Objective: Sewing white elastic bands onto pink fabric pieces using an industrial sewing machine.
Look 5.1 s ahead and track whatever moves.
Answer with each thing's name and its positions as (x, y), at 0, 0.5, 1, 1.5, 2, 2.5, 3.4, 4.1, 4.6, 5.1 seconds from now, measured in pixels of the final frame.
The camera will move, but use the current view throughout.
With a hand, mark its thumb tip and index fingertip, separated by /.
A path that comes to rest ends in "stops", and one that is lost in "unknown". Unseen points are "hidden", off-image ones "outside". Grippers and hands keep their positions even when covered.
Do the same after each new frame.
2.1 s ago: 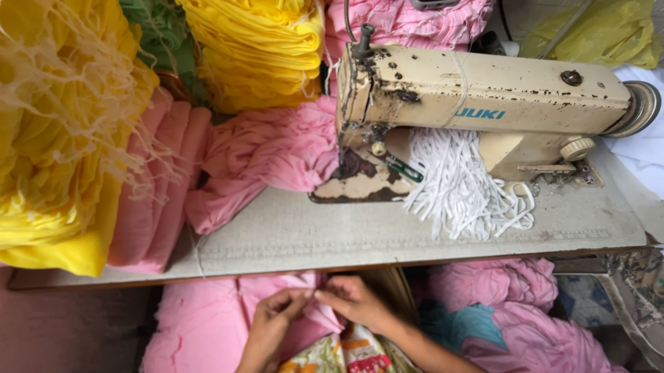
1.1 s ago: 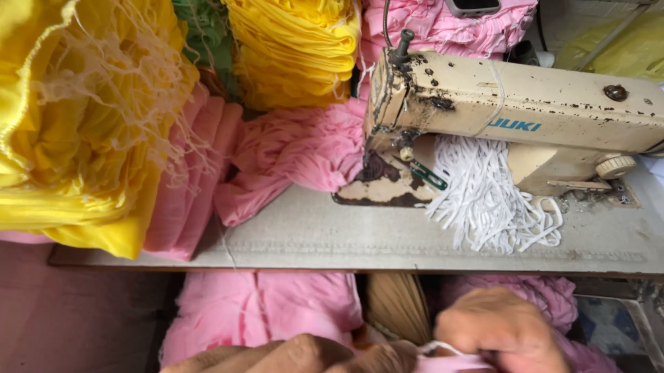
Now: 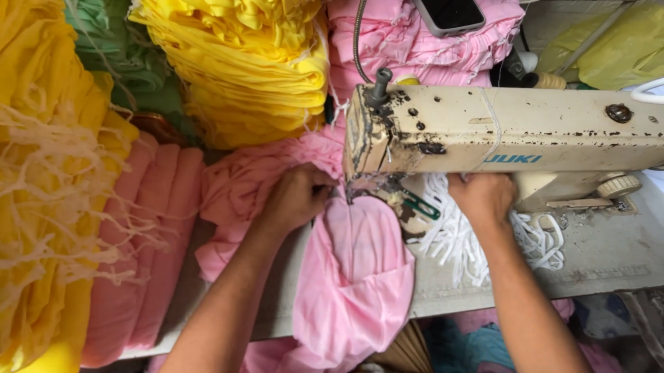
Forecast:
pink fabric piece: (353, 280) (356, 285) (356, 285) (356, 285) (356, 285) (356, 285) (361, 298) (358, 289) (357, 285) (368, 289)
white elastic band: hidden (381, 278) (345, 301) (335, 262) (340, 312) (333, 306) (354, 243) (352, 248) (351, 237) (349, 232)
left hand: (329, 190)/(338, 184) (370, 301)/(366, 248) (251, 340)/(262, 329) (218, 277)/(221, 273) (339, 303)/(343, 265) (337, 292)/(351, 268) (347, 222)/(344, 211) (335, 225)/(348, 220) (339, 216)/(347, 209) (374, 225)/(358, 192)
right hand: (453, 172)/(466, 185) (389, 275)/(381, 276) (428, 284)/(424, 280) (447, 249)/(439, 240) (347, 299)/(343, 294) (348, 292)/(348, 284) (362, 223)/(366, 213) (372, 221)/(355, 224) (376, 217)/(356, 215) (516, 198)/(523, 196)

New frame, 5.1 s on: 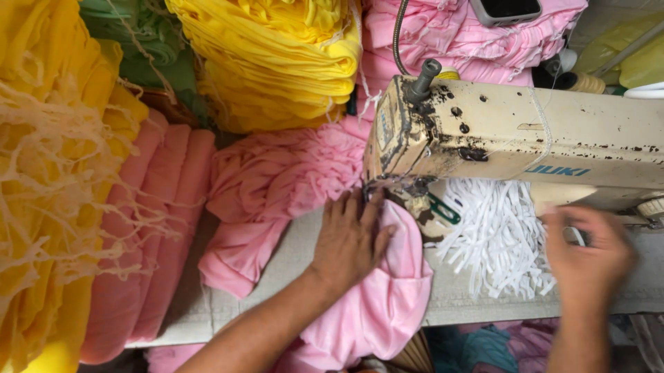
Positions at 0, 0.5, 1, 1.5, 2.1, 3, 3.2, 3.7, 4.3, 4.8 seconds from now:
pink fabric piece: (379, 290) (378, 293) (330, 276) (330, 276) (341, 270) (295, 279) (292, 281) (284, 250) (306, 252) (289, 256)
white elastic band: (364, 230) (363, 226) (361, 221) (362, 227) (359, 220) (368, 257) (367, 258) (356, 300) (357, 230) hidden
green thread snips: (441, 208) (441, 208) (426, 191) (388, 196) (447, 214) stops
left hand: (392, 226)/(377, 189) (396, 235)/(378, 194) (355, 219)/(367, 205) (360, 221)/(372, 210) (341, 331)/(331, 305) (377, 366)/(375, 332) (359, 354)/(379, 327) (350, 275)/(372, 254) (336, 211)/(351, 202) (379, 338)/(381, 318)
right hand: (548, 208)/(557, 207) (581, 217)/(572, 222) (426, 194)/(427, 191) (389, 206)/(398, 200) (405, 272)/(399, 259) (384, 316)/(385, 277) (385, 327)/(379, 296) (376, 331)/(365, 328) (372, 244)/(362, 243) (374, 302)/(371, 246)

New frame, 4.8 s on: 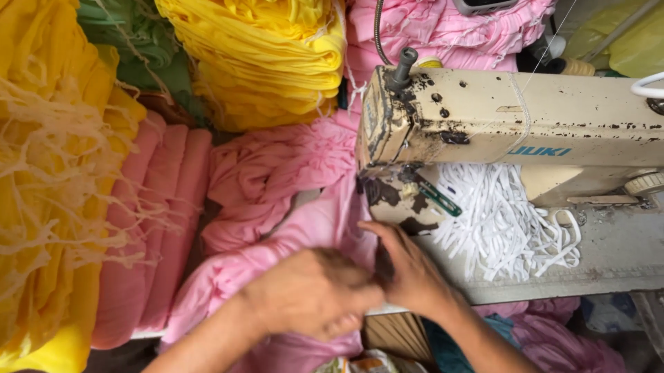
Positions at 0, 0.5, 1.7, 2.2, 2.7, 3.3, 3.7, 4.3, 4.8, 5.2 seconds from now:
pink fabric piece: (285, 238) (282, 253) (260, 230) (311, 208) (281, 239) (271, 248) (273, 234) (271, 227) (270, 256) (276, 252)
white elastic band: hidden hidden (351, 247) hidden hidden hidden (355, 275) hidden hidden hidden
left hand: (370, 308)/(372, 291) (372, 297)/(343, 304) (344, 223)/(359, 211) (330, 243)/(335, 229) (373, 274)/(358, 263) (369, 277)/(346, 269) (352, 250)/(370, 233) (335, 280)/(329, 275) (349, 254)/(359, 237) (344, 267)/(364, 241)
right hand: (370, 284)/(365, 230) (389, 310)/(391, 323) (372, 250)/(360, 251) (360, 255)/(357, 233) (381, 310)/(378, 313) (374, 319)/(370, 315) (375, 285)/(369, 283) (373, 245)/(365, 223) (370, 333)/(366, 328) (370, 340)/(362, 338)

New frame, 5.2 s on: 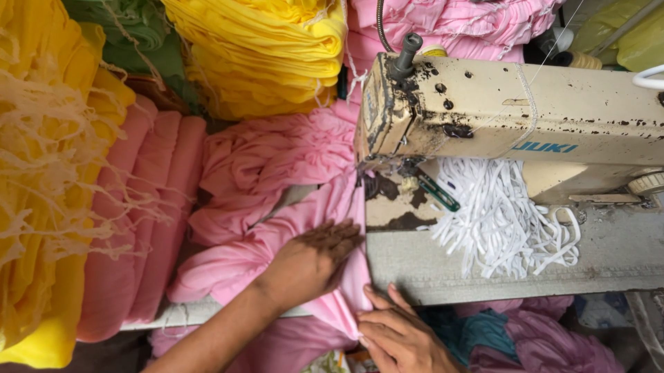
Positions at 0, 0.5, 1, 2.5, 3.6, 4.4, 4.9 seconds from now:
pink fabric piece: (272, 243) (268, 224) (277, 220) (270, 208) (255, 211) stops
pink fabric piece: hidden hidden hidden hidden (327, 336) (304, 341) outside
left hand: (342, 261)/(363, 234) (349, 232)/(368, 208) (334, 288)/(345, 270) (336, 239)/(364, 222) (335, 349)/(343, 341) (260, 348)/(284, 329) outside
right hand: (366, 335)/(359, 332) (368, 289)/(364, 289) (366, 267)/(353, 255) (360, 269)/(356, 263) (345, 326)/(340, 312) (339, 315)/(338, 309) outside

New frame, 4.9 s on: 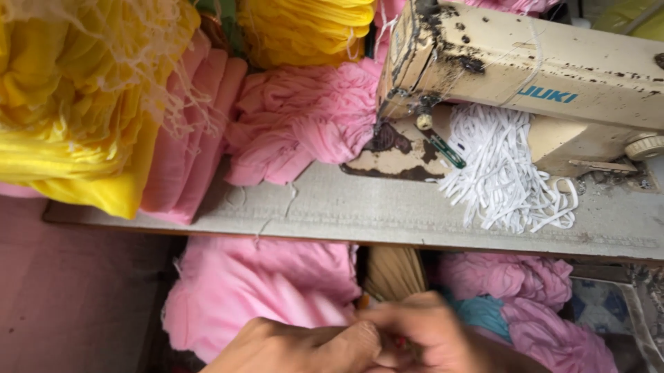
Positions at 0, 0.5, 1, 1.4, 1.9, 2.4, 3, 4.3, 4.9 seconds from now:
pink fabric piece: (311, 311) (378, 225) (374, 205) (374, 206) (374, 195) (374, 195) (374, 195) (375, 212) (376, 202)
white elastic band: hidden hidden hidden hidden (369, 219) (330, 198) (355, 242) (376, 194) (376, 177)
left hand: (379, 372)/(344, 368) (368, 168)/(370, 161) (361, 121)/(364, 117) (359, 142)/(368, 128) (326, 232)/(338, 233) (205, 201)/(203, 197) (347, 223)/(355, 194) (374, 146)/(371, 144) (357, 150)/(373, 144)
right hand: (380, 356)/(371, 337) (405, 168)/(414, 166) (435, 134)/(444, 139) (459, 134)/(464, 134) (412, 211)/(404, 205) (454, 200)/(454, 190) (377, 224)/(372, 215) (384, 156)/(387, 153) (399, 152)/(383, 152)

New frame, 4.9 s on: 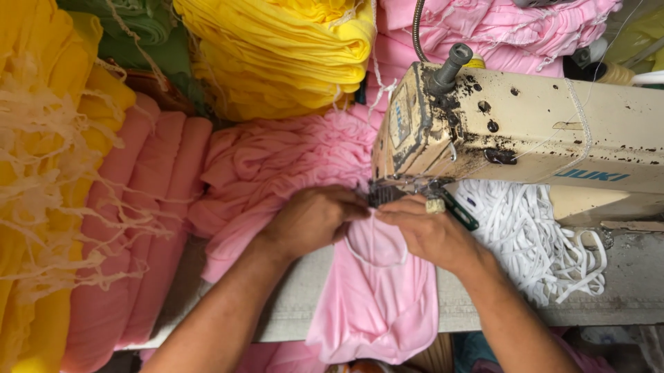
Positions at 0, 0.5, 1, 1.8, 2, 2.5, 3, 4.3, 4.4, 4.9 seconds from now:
green thread snips: (459, 211) (459, 211) (459, 211) (446, 208) (443, 193) (399, 199) (398, 197) (455, 215) stops
pink fabric piece: (376, 290) (373, 281) (380, 298) (340, 290) (334, 279) (333, 281) (336, 288) (285, 283) (286, 287) (276, 287)
white elastic band: (373, 254) (375, 243) (375, 235) (374, 222) (368, 220) (370, 238) (368, 240) (371, 253) (378, 262) (356, 238)
left hand: (349, 224)/(369, 214) (358, 204)/(367, 203) (404, 229)/(383, 185) (372, 224)/(381, 204) (365, 219)/(372, 206) (364, 224)/(382, 219) (368, 227)/(389, 218) (370, 369)/(363, 339) (369, 369)/(378, 334) (379, 337)/(338, 324)
right hand: (399, 220)/(380, 220) (399, 214)/(380, 204) (585, 221)/(598, 215) (437, 207)/(439, 192) (450, 197)/(449, 192) (402, 211)/(412, 206) (398, 210)/(405, 198) (390, 323)/(389, 308) (385, 331)/(388, 286) (382, 343)/(373, 349)

